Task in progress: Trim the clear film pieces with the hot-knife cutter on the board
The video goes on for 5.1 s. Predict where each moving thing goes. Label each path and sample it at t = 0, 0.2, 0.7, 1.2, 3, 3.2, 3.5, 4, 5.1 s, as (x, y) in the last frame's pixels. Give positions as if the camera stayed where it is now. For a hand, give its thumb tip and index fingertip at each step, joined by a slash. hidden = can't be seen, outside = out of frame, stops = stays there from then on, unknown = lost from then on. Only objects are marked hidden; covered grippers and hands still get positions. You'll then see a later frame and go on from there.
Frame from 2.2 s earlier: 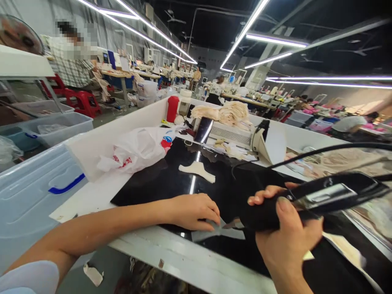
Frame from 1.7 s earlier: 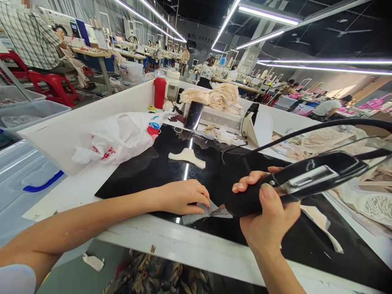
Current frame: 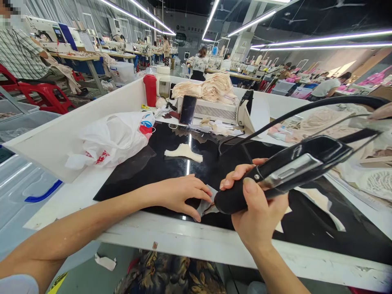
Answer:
black hot-knife cutter: (283, 172) (288, 170) (307, 163) (295, 161) (320, 154) stops
clear film piece: (207, 203) (208, 201) (210, 200) (210, 200) (211, 199) (208, 198) (199, 179) (188, 152) (183, 152)
left hand: (201, 221)/(211, 208) (201, 223)/(212, 209) (206, 222)/(218, 204) (207, 221)/(220, 205) (207, 196)/(205, 193) (207, 192)/(205, 190) (202, 174)/(199, 170) (183, 148)/(180, 148) (179, 151)/(178, 152)
right hand: (242, 176)/(256, 164) (251, 173)/(264, 161) (275, 159)/(291, 154) (264, 158)/(280, 152) unknown

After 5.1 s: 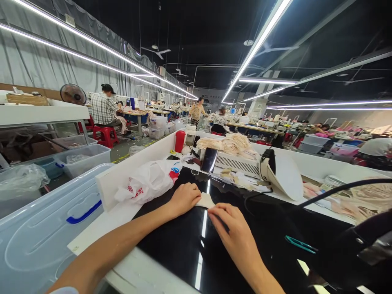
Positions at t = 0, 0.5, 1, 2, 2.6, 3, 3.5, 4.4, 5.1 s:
clear film piece: hidden hidden hidden hidden outside outside outside outside (231, 289)
left hand: (200, 198)/(199, 199) (225, 239)/(224, 239) outside outside outside (292, 273)/outside outside (236, 272)/(226, 271) (227, 262)/(221, 260)

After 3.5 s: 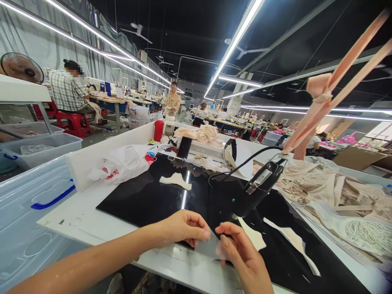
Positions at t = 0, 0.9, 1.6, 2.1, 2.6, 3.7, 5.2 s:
clear film piece: (213, 245) (194, 236) (187, 233) (206, 257) (190, 236) (193, 224) (190, 222)
left hand: (214, 239)/(208, 237) (192, 221)/(186, 223) (187, 217)/(183, 218) (206, 245)/(201, 247) (196, 222)/(193, 228) (182, 219)/(189, 222) (178, 217)/(184, 219)
right hand: (224, 236)/(218, 231) (208, 239)/(205, 239) (203, 241)/(202, 241) (215, 230)/(207, 220) (196, 231)/(197, 235) (257, 235)/(253, 236) (276, 232)/(280, 229)

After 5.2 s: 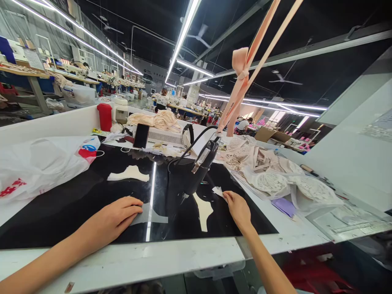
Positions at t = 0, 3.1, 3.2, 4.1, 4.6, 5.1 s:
clear film piece: (149, 215) hidden (128, 223) stops
clear film piece: (218, 191) (142, 228) (142, 222) (145, 218) (142, 223) (131, 242)
left hand: (134, 215)/(142, 214) (143, 223)/(138, 226) (137, 216)/(133, 222) (130, 205)/(118, 218) (127, 204)/(116, 217) (130, 209)/(121, 218)

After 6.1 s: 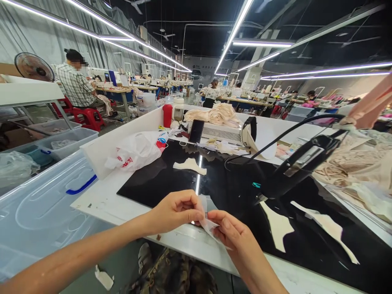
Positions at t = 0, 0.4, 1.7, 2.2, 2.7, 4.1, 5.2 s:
clear film piece: (208, 204) (208, 204) (209, 193) (205, 196) (206, 197) (207, 193) (213, 208)
clear film piece: (211, 227) (210, 226) (209, 204) (206, 206) (206, 206) (209, 201) (217, 216)
left hand: (208, 215)/(198, 217) (206, 214)/(198, 216) (205, 201)/(203, 197) (203, 204)/(197, 207) (203, 204)/(198, 209) (212, 212)/(212, 206) (218, 227)/(209, 217)
right hand: (220, 216)/(207, 216) (211, 220)/(208, 218) (219, 205)/(213, 203) (216, 208)/(210, 206) (215, 211)/(208, 205) (215, 212)/(208, 205) unknown

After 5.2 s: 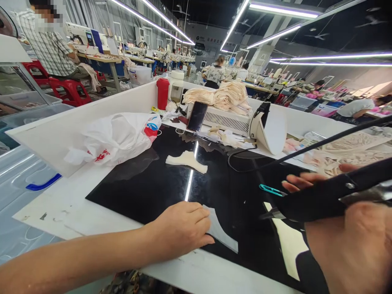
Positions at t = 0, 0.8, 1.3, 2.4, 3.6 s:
black hot-knife cutter: hidden (310, 175) (307, 171) (292, 164) (387, 226)
left hand: (217, 244)/(206, 227) (213, 242)/(209, 226) (213, 240)/(208, 226) (215, 243)/(210, 226) (220, 257)/(222, 231)

